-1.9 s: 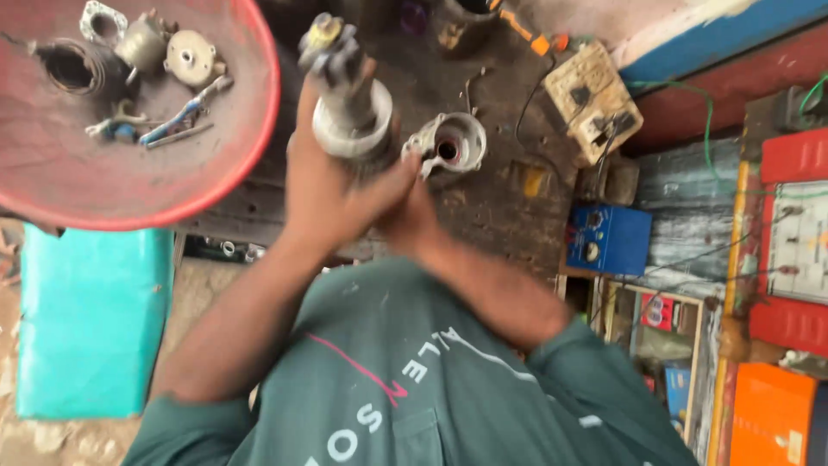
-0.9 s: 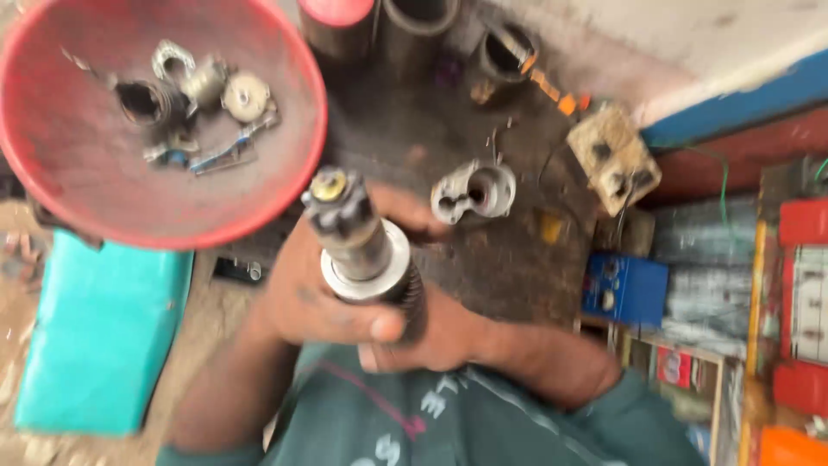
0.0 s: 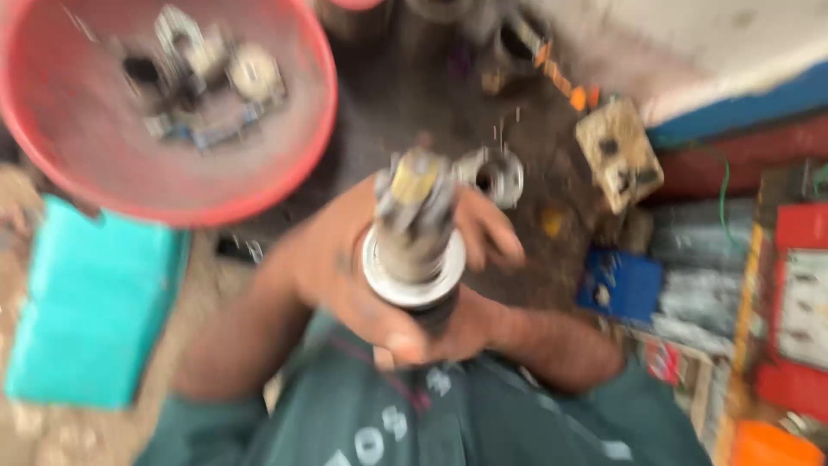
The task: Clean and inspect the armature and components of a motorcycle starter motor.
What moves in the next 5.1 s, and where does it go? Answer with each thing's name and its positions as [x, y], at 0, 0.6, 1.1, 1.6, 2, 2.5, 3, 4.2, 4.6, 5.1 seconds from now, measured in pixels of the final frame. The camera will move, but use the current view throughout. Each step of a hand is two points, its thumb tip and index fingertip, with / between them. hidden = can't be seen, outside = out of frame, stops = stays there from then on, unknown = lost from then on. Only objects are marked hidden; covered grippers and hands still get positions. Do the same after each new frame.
starter motor armature with pinion: [415, 259] [396, 232] [366, 177] [363, 165] [390, 179] [368, 198] [344, 169] [297, 191] [274, 193] [250, 230]
left hand: [455, 293]/[462, 224] [429, 307]/[439, 265] [430, 249]/[418, 199] [436, 233]/[415, 163] [422, 232]/[412, 191] [434, 243]/[423, 215] [360, 140]/[358, 145] [252, 146]/[303, 143] [226, 165]/[311, 150] [186, 197]/[289, 185]
right hand: [402, 307]/[389, 259] [243, 250]/[305, 133] [367, 265]/[361, 216] [423, 192]/[369, 188] [380, 247]/[381, 177] [376, 256]/[368, 237] [374, 207]/[383, 192] [402, 213]/[433, 159] [440, 254]/[446, 254] [462, 264]/[461, 246]

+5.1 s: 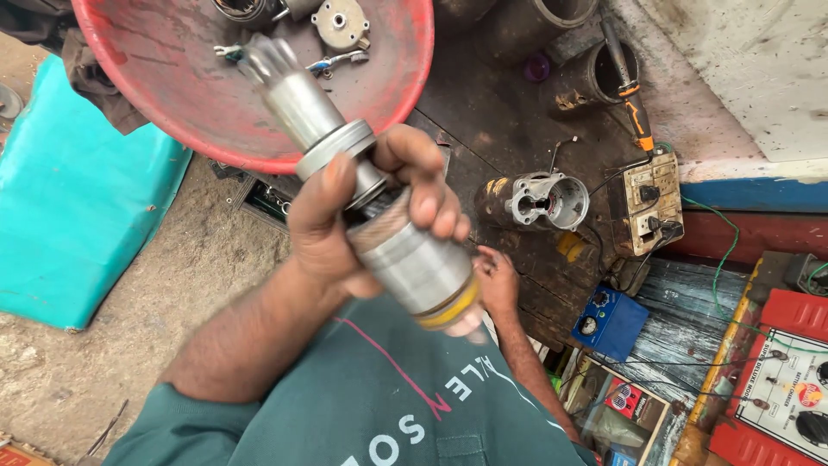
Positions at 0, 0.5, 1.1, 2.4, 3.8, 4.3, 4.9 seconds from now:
starter motor armature with pinion: [382, 214] [426, 294] [446, 190] [591, 192] [583, 173] [590, 169] [587, 165]
left hand: [332, 169]/[423, 175] [422, 364]/[481, 230] [473, 177]/[465, 177] [616, 232]/[575, 193] [435, 221]/[424, 201] [542, 215]/[550, 158] [540, 209]/[545, 159]
right hand: [478, 265]/[480, 247] [479, 250]/[480, 234] [471, 276]/[474, 257] [583, 232]/[617, 197] [561, 208]/[611, 173] [571, 204]/[619, 165] [576, 199]/[614, 153]

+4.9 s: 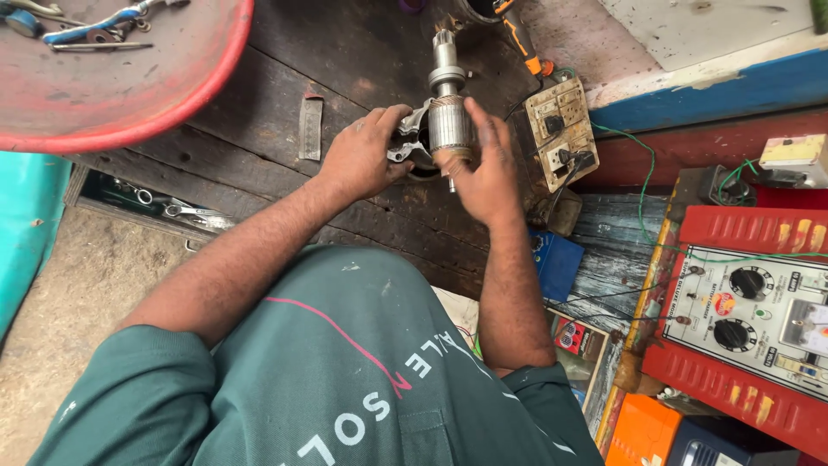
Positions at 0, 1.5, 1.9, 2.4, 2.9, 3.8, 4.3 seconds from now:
wooden tool drawer: [155, 207] [200, 211] [191, 233] [182, 259] [175, 276] stops
teal-grey hacksaw blade piece: hidden hidden hidden [201, 306] [201, 306] [225, 314] [330, 321]
left hand: [408, 169]/[404, 110] [223, 220]/[198, 218] [207, 256]/[167, 250] [194, 314]/[161, 308] [180, 319]/[117, 323] [185, 328]/[183, 326] [278, 321]/[287, 317]
right hand: [436, 155]/[472, 98] [409, 296]/[419, 272] [368, 330]/[377, 302] [341, 342]/[346, 313] [392, 347]/[397, 319] [401, 337]/[399, 310] [343, 335]/[334, 328]

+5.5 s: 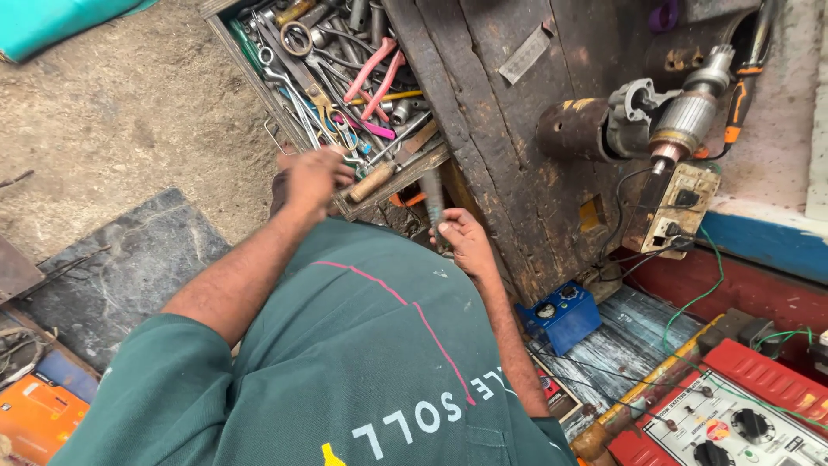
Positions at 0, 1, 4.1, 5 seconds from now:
wooden tool drawer: [336, 91] [306, 84] [253, 78] [253, 78]
teal-grey hacksaw blade piece: [435, 207] [478, 159] [443, 102] [443, 102]
pink-handled pliers: [378, 75] [378, 75] [378, 75] [358, 165]
left hand: [341, 153]/[344, 156] [275, 131]/[237, 105] [287, 78]/[271, 59] [327, 185]/[345, 136]
right hand: [441, 226]/[438, 217] [468, 177]/[474, 165] unknown

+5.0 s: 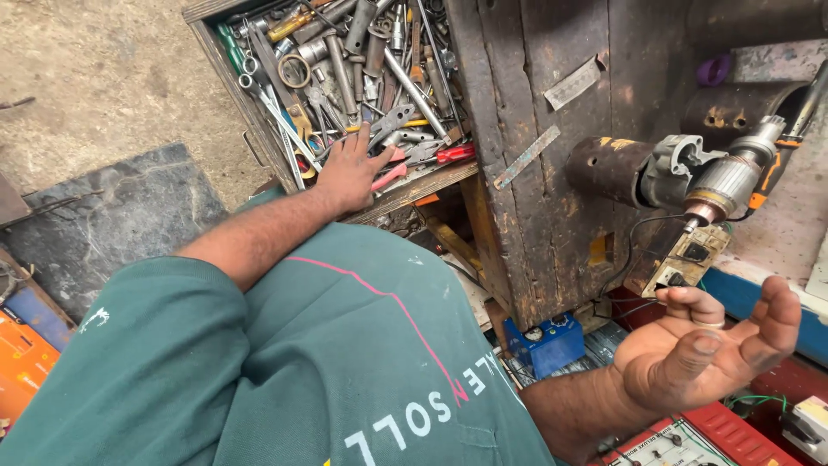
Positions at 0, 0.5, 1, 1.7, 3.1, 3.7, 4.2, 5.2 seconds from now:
long flat metal file: [270, 67] [270, 67] [270, 67] [270, 67] [316, 94] [308, 61] stops
grey tubular socket spanner: [360, 26] [360, 26] [360, 26] [360, 26] [360, 26] [361, 12] outside outside
left hand: [366, 192]/[394, 147] [370, 188]/[379, 140] [342, 68]/[324, 15] [374, 108]/[376, 106] [304, 72]/[297, 64] [372, 78]/[381, 72] [368, 71]/[367, 60] [366, 105]/[365, 104]
right hand: [706, 329]/[775, 296] [702, 323]/[758, 287] [695, 319]/[752, 287] [670, 319]/[734, 278] [582, 251]/[610, 219] [548, 242]/[571, 212] [547, 239]/[573, 210] [538, 235]/[562, 206]

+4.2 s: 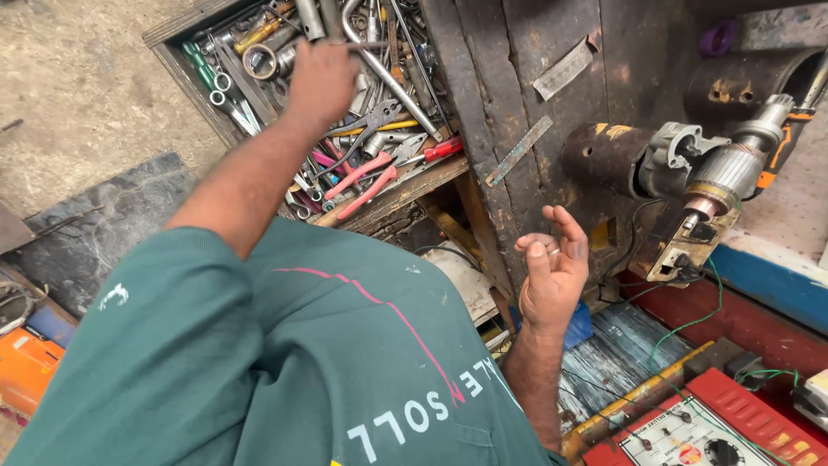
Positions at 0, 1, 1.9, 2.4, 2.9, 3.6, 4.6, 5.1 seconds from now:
dark blue pointed blade: hidden hidden [354, 78] [426, 161] [426, 164] [426, 173] [422, 192] [421, 183]
left hand: [350, 80]/[348, 69] [351, 113]/[350, 113] [326, 82]/[329, 67] [411, 152]/[410, 142] [410, 149]/[405, 124] [418, 153]/[409, 129] [420, 155]/[405, 131] [416, 141]/[409, 109]
right hand: [534, 244]/[559, 213] [525, 240]/[549, 209] [516, 230]/[534, 200] [443, 183]/[435, 161] [443, 185]/[434, 166] [436, 190]/[427, 175] [436, 187]/[409, 185] [435, 187]/[412, 182]

